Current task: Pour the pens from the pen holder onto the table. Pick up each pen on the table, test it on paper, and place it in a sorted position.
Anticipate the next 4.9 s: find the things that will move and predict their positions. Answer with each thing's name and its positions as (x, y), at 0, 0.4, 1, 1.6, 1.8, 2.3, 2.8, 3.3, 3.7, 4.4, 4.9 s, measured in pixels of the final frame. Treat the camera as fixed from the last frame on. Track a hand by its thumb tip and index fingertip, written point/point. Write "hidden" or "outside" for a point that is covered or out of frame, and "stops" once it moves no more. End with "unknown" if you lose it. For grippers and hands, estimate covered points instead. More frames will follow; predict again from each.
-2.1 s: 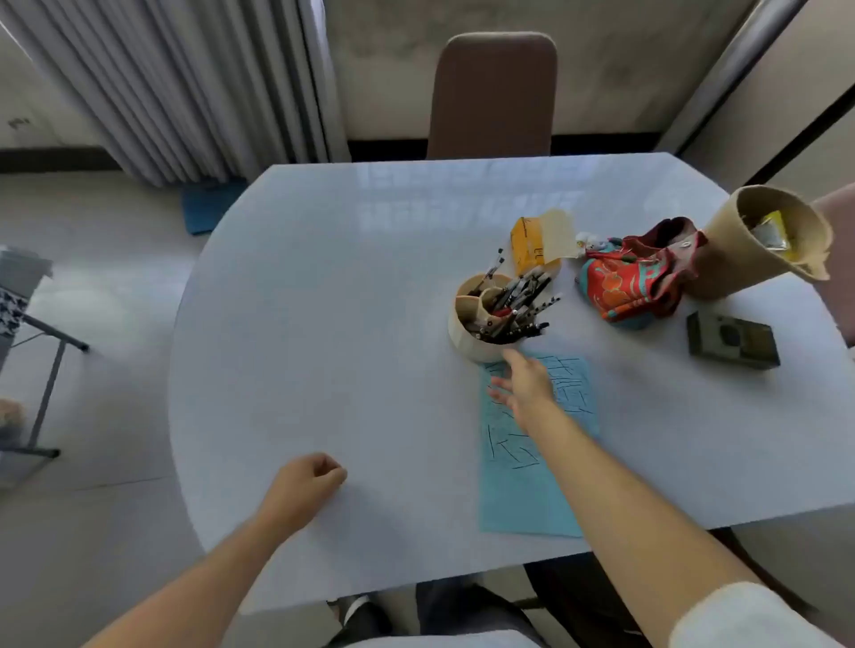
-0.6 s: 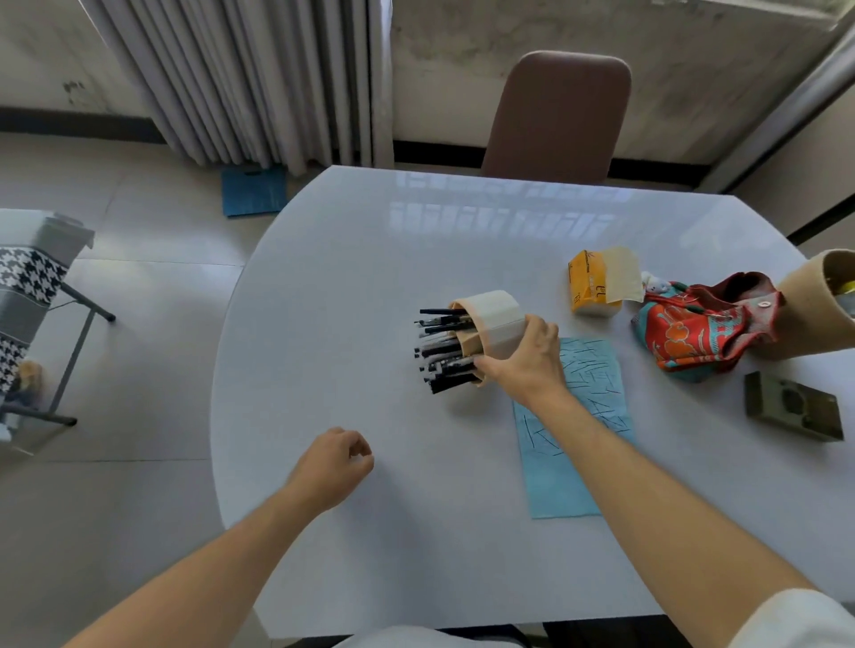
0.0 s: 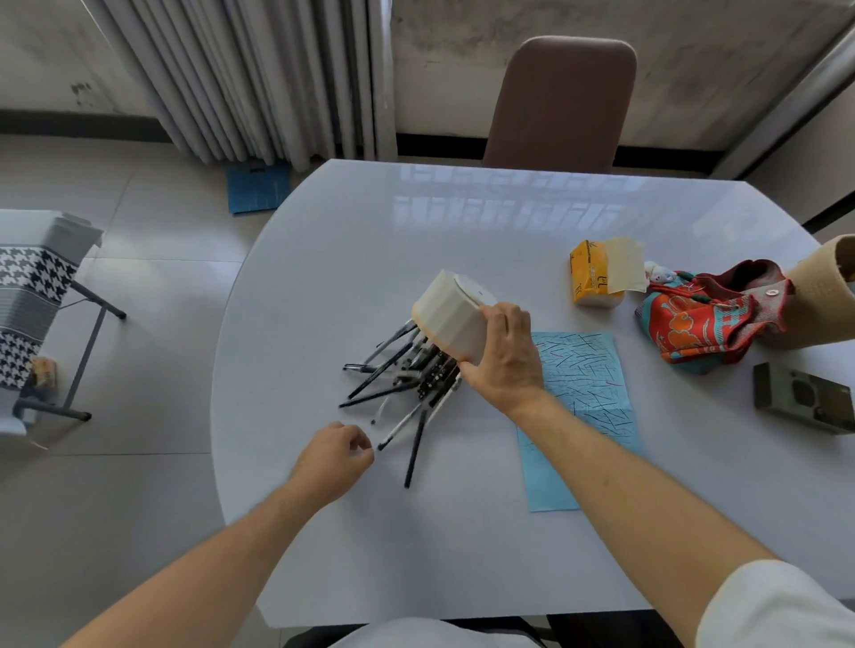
cream round pen holder: (454, 315) (480, 296) (542, 282) (548, 288) stops
blue scribbled paper: (577, 417) (577, 417) (577, 417) (577, 417) (572, 443) (524, 476) stops
white gel pen: hidden (446, 433) (446, 433) (446, 433) (446, 433) (446, 433) (438, 447) (492, 506) (544, 540) (570, 537) (595, 547)
left hand: (367, 450)/(369, 452) (372, 456)/(371, 450) (361, 457)/(367, 454) (352, 468)/(358, 467) (352, 465)/(360, 465) (356, 474)/(365, 472) (353, 477)/(361, 475) (453, 531)/(451, 540) (496, 546)/(488, 559) (492, 551)/(477, 551) (501, 543)/(495, 539)
right hand: (462, 365)/(486, 314) (492, 345)/(511, 295) (550, 299)/(561, 307) (558, 383)/(564, 366) (538, 449)/(544, 414) (489, 469)/(496, 441) (461, 439)/(454, 448) (478, 505)/(476, 506) (535, 532)/(527, 544) (555, 530)/(548, 525) (578, 538)/(575, 538)

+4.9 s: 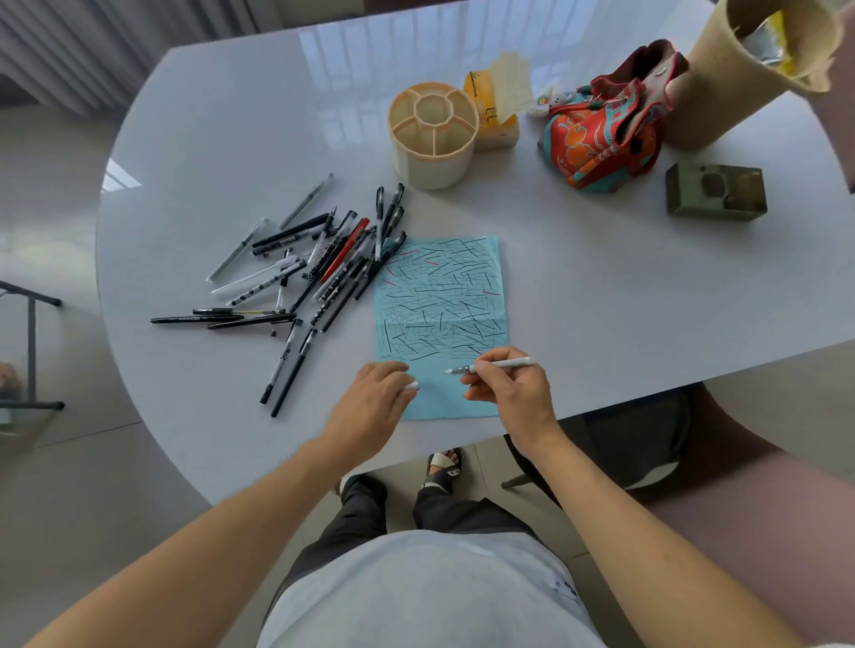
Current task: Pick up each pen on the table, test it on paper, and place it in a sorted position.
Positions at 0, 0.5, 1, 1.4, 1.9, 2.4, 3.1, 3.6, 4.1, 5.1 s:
white gel pen: (492, 365) (466, 373) (556, 332) (578, 326) (602, 320) stops
clear pen with black grip and cap: (378, 222) (378, 222) (378, 222) (378, 222) (376, 219) (400, 298) (520, 373) (523, 363) (527, 356) (388, 357)
left hand: (411, 387)/(412, 389) (426, 388)/(422, 396) (432, 375)/(430, 355) (371, 400)/(377, 381) (363, 393)/(374, 382) (355, 326)/(355, 310) (448, 399)/(440, 403) (425, 405)/(420, 402) (440, 388)/(434, 386) (369, 397)/(369, 405)
right hand: (480, 363)/(478, 365) (457, 374)/(452, 378) (556, 325)/(553, 328) (560, 290)/(566, 283) (373, 253)/(387, 261) (434, 312)/(435, 312) (492, 373)/(486, 385) (503, 361)/(500, 365) (506, 352)/(506, 356) (374, 385)/(379, 384)

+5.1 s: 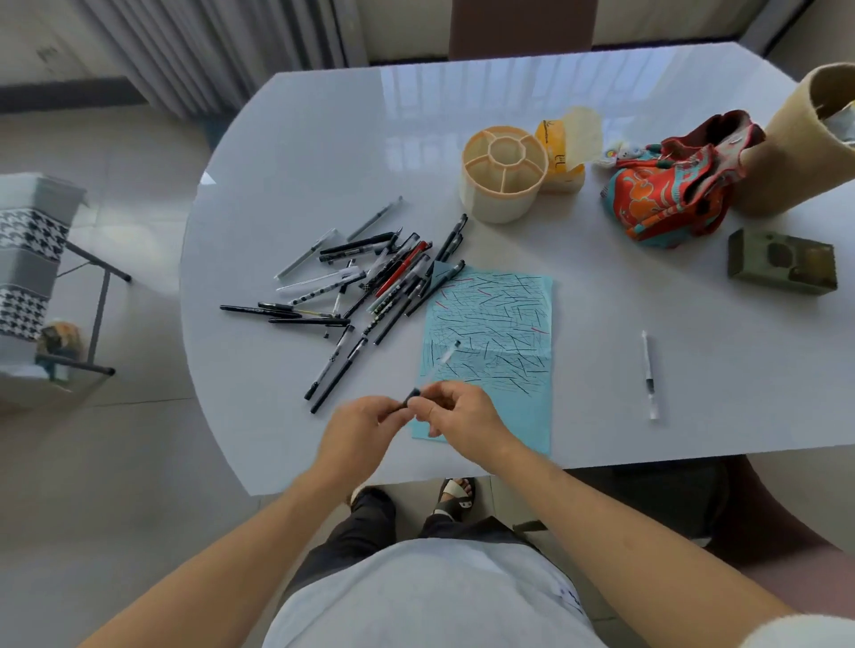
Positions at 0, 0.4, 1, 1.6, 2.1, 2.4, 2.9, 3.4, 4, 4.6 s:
clear pen with black grip and cap: (430, 375) (268, 401) (262, 409) stops
black pen with translucent cap: (339, 375) (333, 379) (424, 379) (586, 405) (584, 399) (563, 404) (548, 402) (631, 366) stops
left hand: (407, 410)/(406, 418) (269, 433)/(265, 437) (399, 415)/(403, 419) (471, 421)/(462, 421) (474, 420)/(466, 421) (486, 417)/(480, 416) (493, 415)/(485, 429) (419, 384)/(421, 373) (406, 379)/(402, 359) (409, 389)/(401, 360)
right hand: (414, 400)/(418, 400) (361, 369)/(343, 369) (411, 390)/(411, 394) (572, 400)/(564, 400) (570, 395)/(562, 395) (545, 399)/(540, 401) (520, 398)/(517, 404) (628, 368)/(630, 363) (504, 330)/(495, 319) (453, 290)/(451, 284)

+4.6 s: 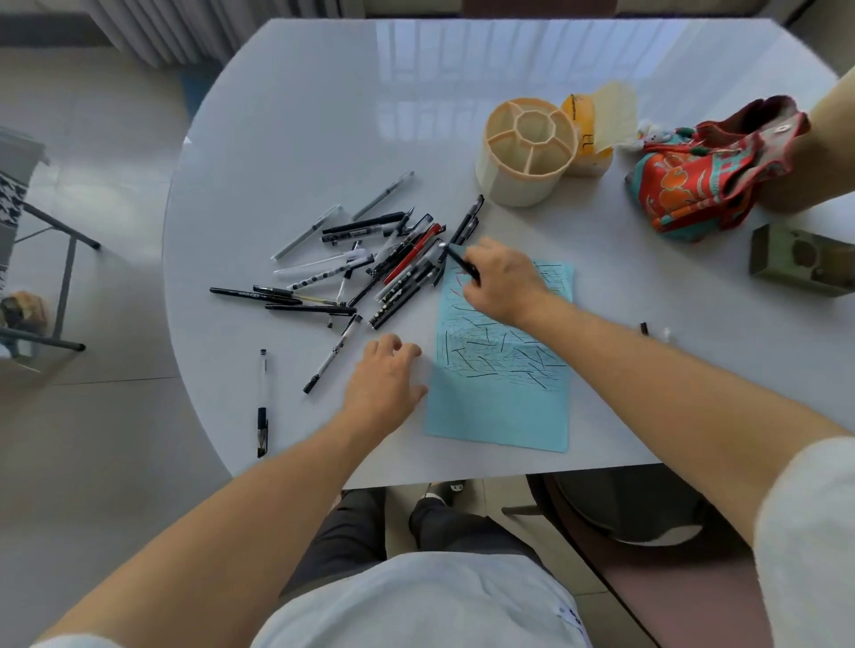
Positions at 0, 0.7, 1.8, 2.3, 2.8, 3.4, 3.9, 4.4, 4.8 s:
slim black pen: (466, 265) (546, 408) (574, 393) (569, 392) (545, 391) (531, 384) (531, 383) (527, 378) (534, 383)
left hand: (423, 384)/(415, 352) (500, 427)/(483, 446) (469, 411)/(461, 411) (470, 416)/(462, 414) (459, 419)/(452, 418) stops
right hand: (475, 280)/(473, 273) (546, 402)/(537, 412) (568, 388)/(565, 388) (563, 385)/(557, 388) (538, 389)/(529, 386) (520, 384)/(517, 384) (520, 377)/(514, 383) (517, 372)/(510, 384) (522, 383)/(516, 378)

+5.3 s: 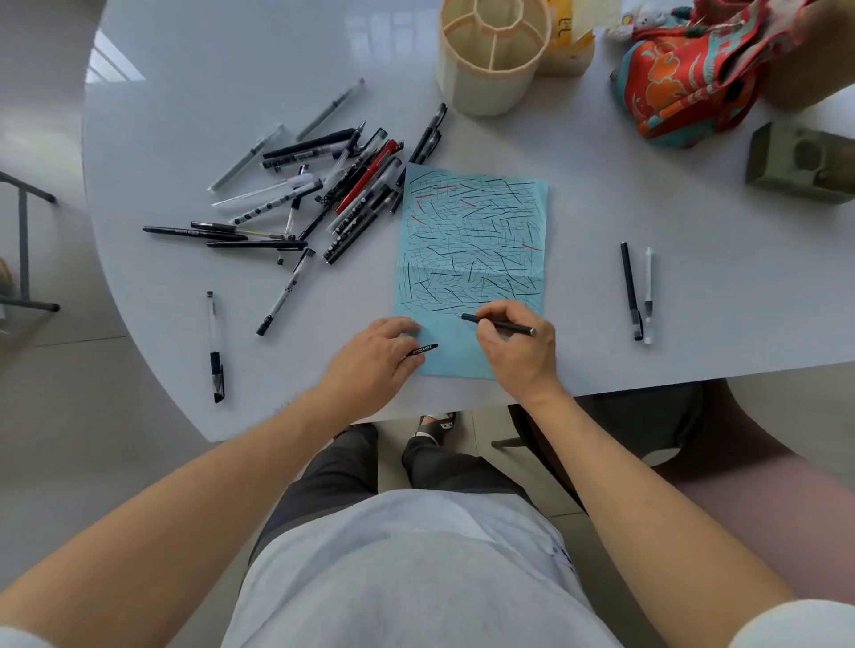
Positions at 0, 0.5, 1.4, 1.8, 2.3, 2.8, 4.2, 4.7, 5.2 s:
slim black pen: (498, 323) (507, 318) (576, 291) (615, 268) hidden hidden (633, 284) stops
slim black pen: (422, 152) (422, 152) (422, 152) (422, 152) (419, 156) (448, 129) (529, 311) (562, 313) (517, 328)
left hand: (419, 353)/(414, 353) (422, 351)/(416, 351) (472, 346)/(470, 328) (377, 338)/(389, 312) (367, 325)/(383, 316) (367, 321)/(382, 312) (421, 357)/(413, 353) (427, 346)/(421, 345) (452, 344)/(446, 342)
right hand: (487, 323)/(480, 317) (493, 318)/(490, 315) (556, 284)/(547, 303) (611, 276)/(614, 260) (442, 150)/(419, 154) (472, 146)/(475, 143) (507, 307)/(500, 308) (534, 307)/(530, 309) (482, 326)/(478, 331)

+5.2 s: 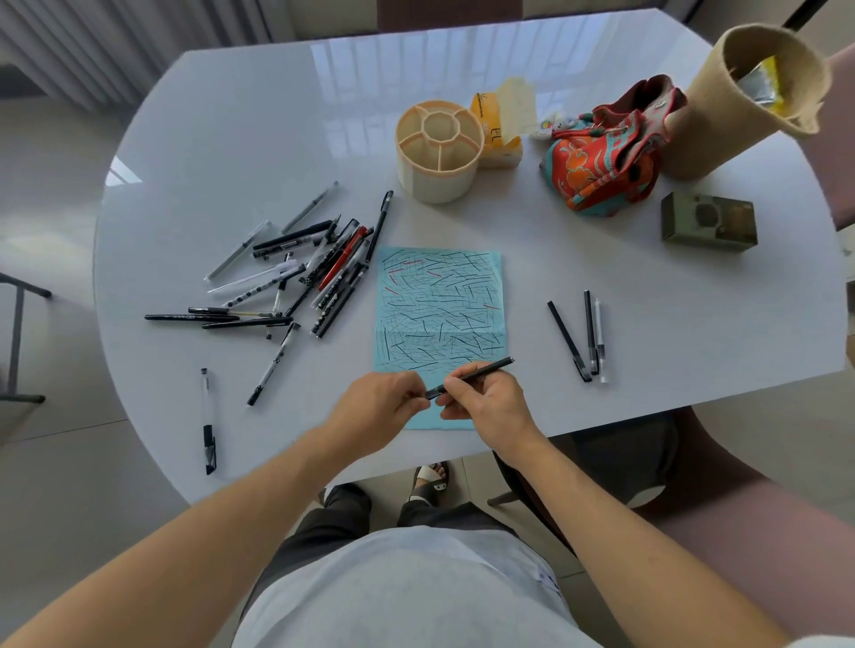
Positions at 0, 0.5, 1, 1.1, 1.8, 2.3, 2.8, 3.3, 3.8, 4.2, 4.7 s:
slim black pen: (470, 377) (544, 334) (553, 322) stops
slim black pen: (379, 226) (379, 226) (379, 226) (379, 226) (401, 212) (452, 364) (498, 367) (512, 359) (474, 364) (425, 367) (199, 371)
left hand: (425, 397)/(419, 396) (413, 389)/(415, 364) (383, 403)/(400, 375) (379, 402)/(397, 374) (362, 392)/(373, 363) (413, 394)/(414, 399) (412, 409)/(413, 403) (411, 406)/(410, 402) (418, 394)/(416, 395) (382, 394)/(388, 401) (200, 403)/(205, 431)
right hand: (450, 378)/(446, 384) (538, 332)/(536, 339) (464, 280)/(461, 270) (419, 248)/(411, 238) (411, 218)/(410, 210) (431, 365)/(425, 373) (484, 367)/(476, 363) (498, 356)/(491, 360) (463, 362)/(461, 366) (402, 373)/(404, 379) (354, 307)/(338, 304)

